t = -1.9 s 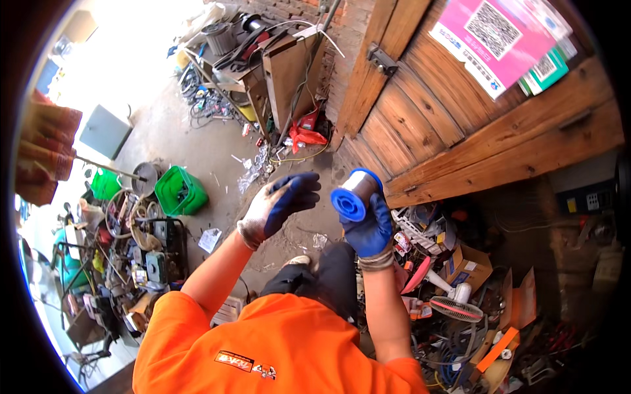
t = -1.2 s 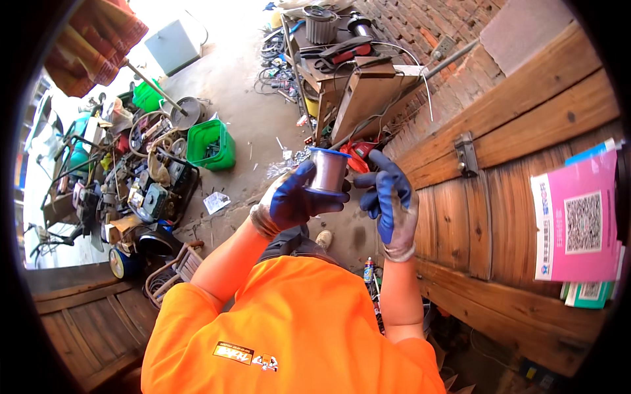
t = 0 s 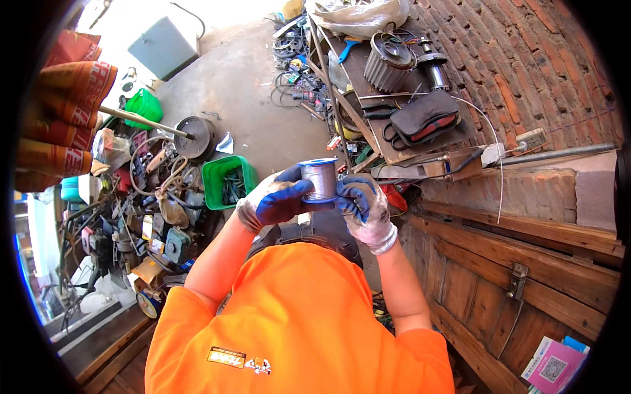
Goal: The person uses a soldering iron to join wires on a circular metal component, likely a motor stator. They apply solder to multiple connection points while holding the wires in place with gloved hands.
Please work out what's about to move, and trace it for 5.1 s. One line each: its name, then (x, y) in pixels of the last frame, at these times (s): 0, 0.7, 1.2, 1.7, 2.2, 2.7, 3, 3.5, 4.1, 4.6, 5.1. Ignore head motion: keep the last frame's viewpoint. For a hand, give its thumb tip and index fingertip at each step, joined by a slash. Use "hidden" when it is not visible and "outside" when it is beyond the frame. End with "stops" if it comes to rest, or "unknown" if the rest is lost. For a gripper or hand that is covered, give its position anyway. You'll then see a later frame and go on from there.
blue spool of solder wire: (318, 182) (309, 54) (298, 51) (309, 44) (317, 50) (317, 44) (318, 37) (318, 43) (324, 50) stops
left hand: (306, 181)/(330, 167) (305, 78)/(314, 58) (288, 69)/(310, 53) (305, 59)/(323, 50) (307, 69)/(332, 55) (303, 68)/(326, 56) (303, 61)/(329, 53) (303, 62)/(330, 54) (312, 60)/(329, 56) (317, 60)/(332, 58) (329, 56)/(333, 53)
right hand: (338, 200)/(344, 190) (323, 68)/(326, 57) (314, 60)/(318, 56) (331, 69)/(333, 67) (332, 65)/(338, 58) (317, 60)/(337, 46) (315, 53)/(335, 39) (317, 62)/(330, 61) (331, 75)/(337, 70) (329, 71)/(337, 67) (319, 85)/(326, 80)

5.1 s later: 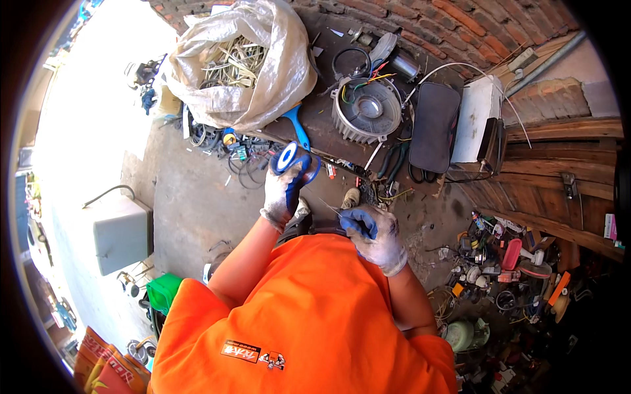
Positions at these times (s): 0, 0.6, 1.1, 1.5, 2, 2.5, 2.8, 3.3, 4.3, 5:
blue spool of solder wire: (295, 163) (313, 121) (320, 124) (319, 111) (314, 107) (307, 108) stops
short piece of solder wire: (328, 206) (333, 185) (337, 170) (339, 158) (339, 154) (355, 166) (337, 168) (309, 89) (369, 91) (379, 103)
black corded soldering iron: (490, 140) (490, 140) (490, 140) (490, 140) (490, 140) (490, 140) (490, 140) (490, 140) (545, 165) (429, 120)
left hand: (302, 165)/(294, 148) (325, 126)/(306, 105) (326, 134)/(317, 108) (324, 124)/(312, 94) (315, 119)/(306, 98) (331, 151)/(340, 128) (301, 173)/(326, 154) (272, 74)/(281, 61) (342, 99)/(348, 87) (349, 105)/(356, 92)
right hand: (348, 226)/(349, 215) (354, 188)/(354, 182) (354, 175)/(353, 172) (356, 184)/(357, 178) (359, 184)/(361, 178) (372, 192)/(378, 183) (346, 191)/(349, 175) (494, 177)/(495, 166) (543, 199)/(545, 170) (385, 134)/(411, 121)

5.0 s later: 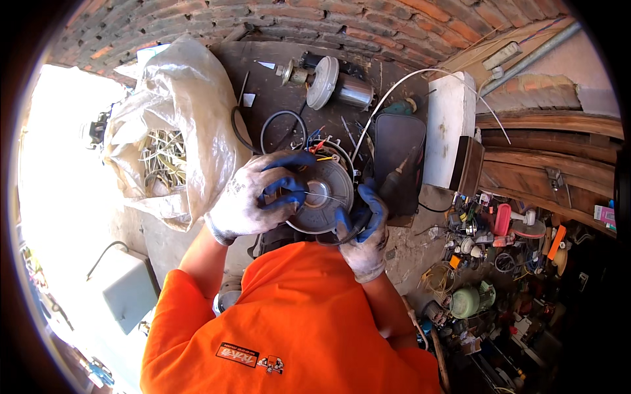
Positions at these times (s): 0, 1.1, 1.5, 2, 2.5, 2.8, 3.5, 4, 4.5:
short piece of solder wire: (323, 195) hidden hidden hidden hidden (320, 179) stops
black corded soldering iron: (387, 187) (426, 200) (437, 210) (425, 192) (413, 180) (407, 179) stops
left hand: (291, 207)/(294, 190) (306, 208)/(310, 187) (314, 208)/(311, 188) (307, 200)/(306, 183) (306, 196)/(303, 181) (305, 195)/(300, 184) (299, 193)/(293, 184) stops
right hand: (338, 213)/(366, 192) (432, 252)/(441, 203) (472, 241)/(455, 202) (450, 193)/(441, 179) (437, 179)/(426, 167) (432, 180)/(418, 168) (429, 181)/(416, 167) stops

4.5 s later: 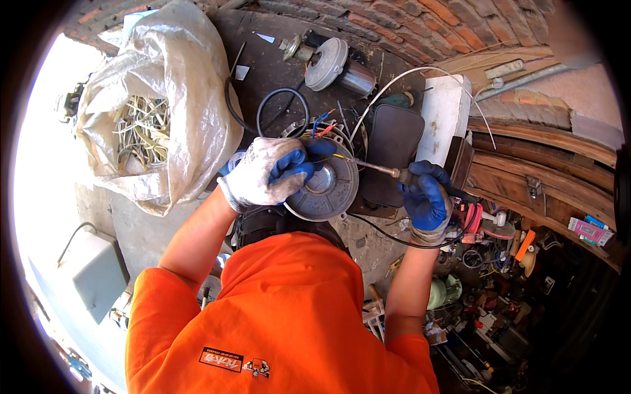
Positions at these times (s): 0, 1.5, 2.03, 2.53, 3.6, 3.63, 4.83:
black corded soldering iron: (406, 176) (399, 161) (401, 162) (403, 167) (407, 171) stops
left hand: (299, 177)/(293, 167) (305, 198)/(305, 182) (309, 199)/(314, 181) (304, 201)/(309, 179) (306, 199)/(309, 181) stops
right hand: (428, 181)/(419, 165) (418, 161)/(407, 146) (421, 168)/(409, 149) (418, 169)/(410, 158) (421, 177)/(408, 160) (421, 177)/(408, 161) (419, 182)/(409, 165)

